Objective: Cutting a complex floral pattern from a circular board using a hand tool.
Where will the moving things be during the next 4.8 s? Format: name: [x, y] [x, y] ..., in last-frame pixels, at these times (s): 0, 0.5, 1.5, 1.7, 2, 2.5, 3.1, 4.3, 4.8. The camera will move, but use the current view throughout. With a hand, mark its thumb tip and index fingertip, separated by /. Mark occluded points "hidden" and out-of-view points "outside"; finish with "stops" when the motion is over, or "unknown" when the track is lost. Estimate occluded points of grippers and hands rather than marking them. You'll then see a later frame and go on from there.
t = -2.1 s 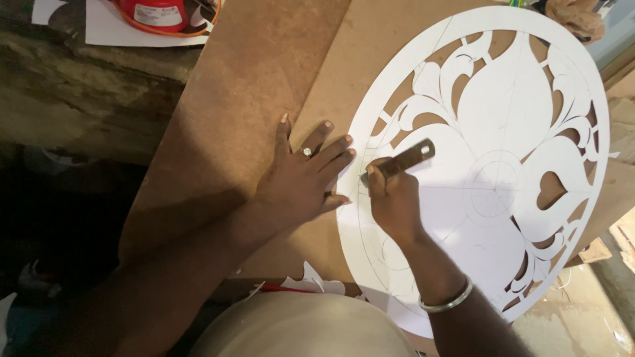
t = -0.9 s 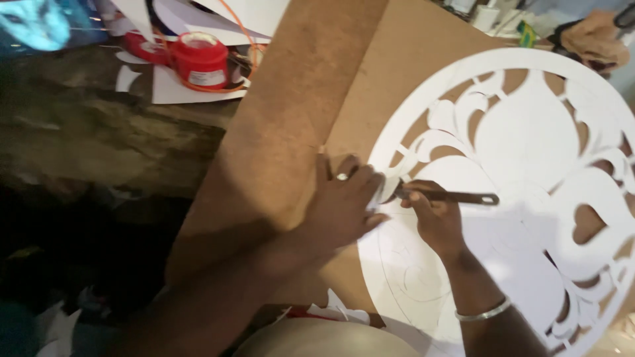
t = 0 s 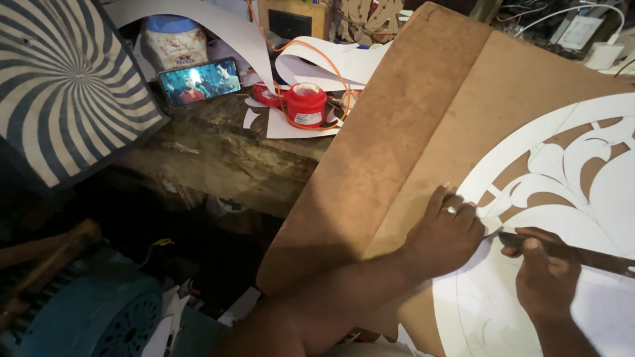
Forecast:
small white cut-out scrap: [491, 231] [490, 235] [467, 312] [432, 352] outside hidden hidden hidden hidden
left hand: [474, 233]/[468, 225] [479, 234]/[469, 220] [454, 321]/[457, 309] [426, 355]/[433, 343] outside/[415, 347] [437, 318]/[446, 273] [449, 312]/[448, 268] [446, 307]/[446, 268] [455, 314]/[465, 256]
right hand: [529, 243]/[519, 237] [528, 240]/[519, 234] [534, 246]/[525, 237] [530, 245]/[521, 235] [527, 245]/[517, 237] [524, 241]/[516, 234] [532, 232]/[526, 222] stops

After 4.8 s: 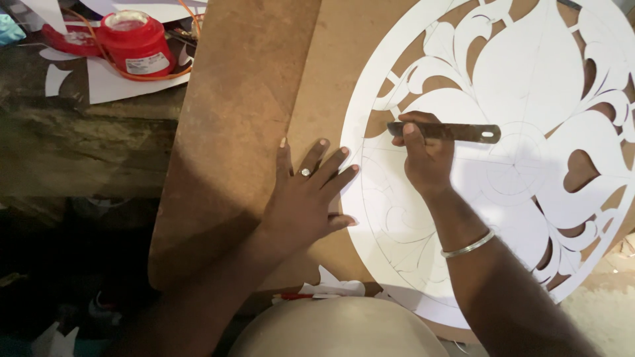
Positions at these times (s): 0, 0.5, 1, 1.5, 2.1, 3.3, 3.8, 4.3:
white circular floral board: [509, 159] [499, 160] [493, 120] [422, 65] [423, 80] stops
flat metal cutting knife: [443, 131] [458, 214] [442, 198] [459, 130] [431, 178] [427, 176] [421, 171] [418, 172]
left hand: [352, 226]/[353, 168] [351, 225]/[353, 169] [353, 239]/[345, 184] [366, 224]/[355, 188] [370, 228]/[365, 173] stops
right hand: [409, 125]/[402, 120] [430, 196]/[426, 186] [419, 178]/[419, 167] [424, 121]/[421, 115] [398, 174]/[392, 188] [394, 173]/[389, 178] [392, 174]/[388, 179] [390, 177]/[386, 181]

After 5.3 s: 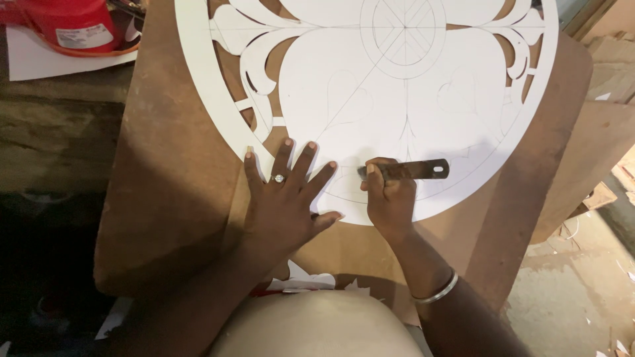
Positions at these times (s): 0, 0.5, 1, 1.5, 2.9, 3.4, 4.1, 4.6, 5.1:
white circular floral board: [390, 64] [390, 64] [390, 64] [390, 64] [294, 83] [297, 94] stops
flat metal cutting knife: [403, 171] [401, 169] [398, 158] [394, 163] [480, 134] [458, 162] [461, 144] [458, 146] [455, 151]
left hand: [339, 218]/[332, 164] [338, 220]/[332, 165] [340, 218]/[333, 163] [340, 218]/[332, 165] [386, 188]/[389, 145] [382, 171]/[390, 141] stops
right hand: [373, 167]/[366, 171] [370, 166]/[364, 170] [370, 161]/[364, 167] [366, 167]/[363, 172] [447, 120]/[439, 121] [423, 154]/[419, 153] [426, 143]/[418, 146] [423, 146]/[416, 147] [419, 150]/[411, 154]

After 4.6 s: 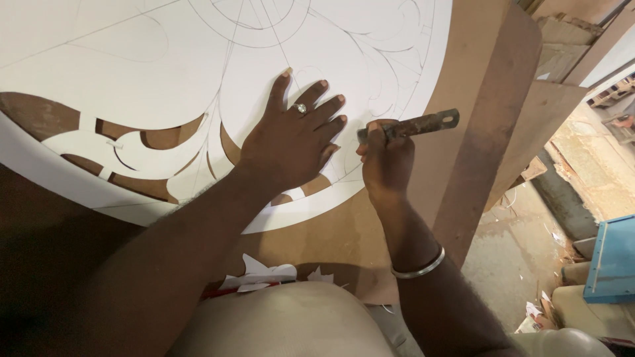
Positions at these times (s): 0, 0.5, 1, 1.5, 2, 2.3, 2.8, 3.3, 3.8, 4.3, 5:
flat metal cutting knife: [409, 127] [405, 132] [401, 136] [398, 140] [396, 142] [393, 144] [390, 146] [388, 150] [386, 153] [382, 159] [405, 142]
right hand: [375, 126]/[367, 127] [371, 131]/[363, 135] [367, 137]/[359, 142] [365, 140]/[357, 146] [363, 144]/[356, 148] [360, 146]/[354, 151] [357, 152]/[352, 155] [357, 157]/[352, 157] [355, 160]/[353, 164] [355, 165]/[353, 166] [371, 136]/[364, 138]

